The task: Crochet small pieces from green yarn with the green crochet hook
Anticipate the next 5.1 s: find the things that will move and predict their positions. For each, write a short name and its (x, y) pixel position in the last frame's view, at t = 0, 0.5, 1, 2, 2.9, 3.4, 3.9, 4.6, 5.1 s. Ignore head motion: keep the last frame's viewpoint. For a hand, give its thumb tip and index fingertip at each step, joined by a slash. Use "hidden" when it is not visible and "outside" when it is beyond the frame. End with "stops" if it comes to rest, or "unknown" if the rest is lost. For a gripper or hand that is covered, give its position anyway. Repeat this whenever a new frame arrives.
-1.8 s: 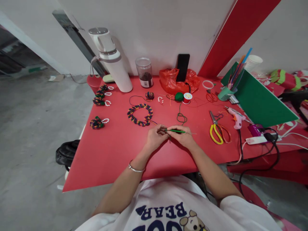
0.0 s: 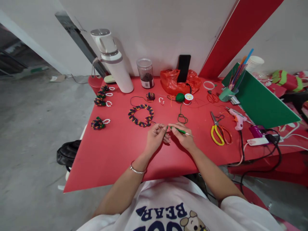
green crochet hook: (180, 131) (178, 133) (179, 134) (191, 125) (196, 127) (194, 128) (196, 131) (186, 134) (189, 132)
green yarn crochet piece: (167, 130) (165, 131) (165, 130) (170, 125) (179, 123) (178, 126) (180, 123) (175, 124) (175, 125)
left hand: (169, 126)/(165, 128) (166, 125)/(164, 128) (165, 125)/(165, 127) (164, 127)/(163, 130) (169, 123)/(169, 122) (167, 121)/(164, 110) (174, 123)/(175, 123) (178, 124)/(174, 115) (177, 125)/(173, 118)
right hand: (172, 128)/(168, 125) (169, 130)/(166, 129) (169, 131)/(167, 128) (183, 121)/(180, 120) (189, 120)/(184, 119) (186, 122)/(181, 122) (187, 124)/(183, 124) (178, 128)/(176, 126) (178, 128)/(175, 127)

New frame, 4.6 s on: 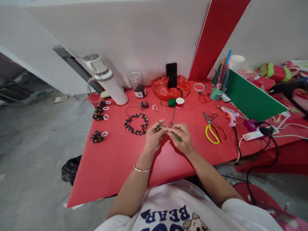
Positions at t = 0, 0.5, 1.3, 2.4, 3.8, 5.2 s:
green crochet hook: (178, 137) (179, 135) (181, 134) (184, 135) (179, 135) (181, 133)
left hand: (169, 129)/(165, 120) (168, 129)/(165, 123) (166, 130)/(164, 124) (163, 133)/(164, 128) (167, 129)/(165, 124) (168, 130)/(167, 126)

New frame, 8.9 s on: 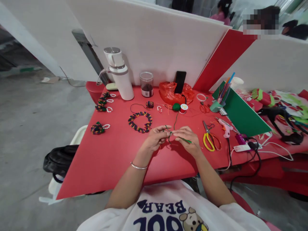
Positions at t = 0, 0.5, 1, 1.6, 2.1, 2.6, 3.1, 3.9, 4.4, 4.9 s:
green crochet hook: (186, 140) (191, 143) (190, 139) (183, 142) (191, 143) (186, 141) (186, 142) (190, 141) (185, 142) (195, 142)
left hand: (172, 134)/(171, 128) (171, 136)/(171, 131) (173, 138)/(174, 130) (172, 134)/(173, 127) (172, 137)/(173, 131) (175, 136)/(174, 127) (173, 137)/(174, 130) (174, 140)/(176, 133) (174, 138)/(175, 130) (173, 141)/(175, 136)
right hand: (175, 139)/(172, 135) (178, 142)/(175, 140) (182, 137)/(177, 137) (175, 138)/(171, 135) (179, 143)/(176, 139) (179, 137)/(176, 136) (176, 139)/(173, 136) (183, 138)/(179, 138) (177, 138)/(174, 135) (184, 142)/(182, 140)

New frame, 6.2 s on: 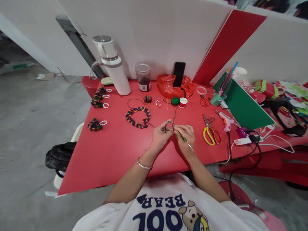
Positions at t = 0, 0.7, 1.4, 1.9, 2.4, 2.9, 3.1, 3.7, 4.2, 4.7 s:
green crochet hook: (183, 137) (194, 133) (186, 135) (183, 137) (186, 138) (193, 137) (196, 135) (183, 139) (194, 135) (184, 138)
green yarn crochet piece: (173, 129) (171, 133) (173, 130) (172, 129) (170, 133) (171, 135) (172, 136) (172, 131) (171, 136) (173, 130)
left hand: (174, 132)/(172, 121) (170, 136)/(174, 129) (176, 134)/(176, 126) (176, 130)/(173, 123) (174, 133)/(174, 127) (174, 136)/(174, 131) (175, 138)/(175, 134) (175, 133)/(174, 124) (174, 136)/(175, 130) (175, 132)/(174, 123)
right hand: (174, 131)/(172, 129) (182, 134)/(180, 133) (176, 132)/(173, 131) (174, 133)/(172, 131) (175, 137)/(172, 133) (181, 139)/(178, 137) (184, 136)/(181, 137) (175, 134)/(172, 131) (184, 136)/(181, 136) (175, 132)/(172, 131)

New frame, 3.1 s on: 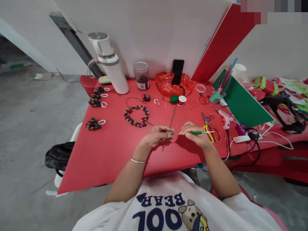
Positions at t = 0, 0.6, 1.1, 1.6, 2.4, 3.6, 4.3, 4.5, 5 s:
green crochet hook: (195, 133) (182, 137) (193, 133) (183, 136) (195, 131) (188, 130) stops
green yarn crochet piece: (171, 135) (171, 130) (170, 134) (172, 128) (171, 135) (171, 128) stops
left hand: (173, 136)/(174, 132) (173, 131)/(173, 122) (173, 134)/(174, 129) (174, 131)/(172, 121) (173, 137)/(174, 132) unknown
right hand: (183, 134)/(180, 135) (174, 133)/(170, 130) (182, 134)/(179, 134) (173, 131)/(171, 129) (183, 134)/(181, 134) (180, 128)/(176, 128) (183, 129)/(179, 130) stops

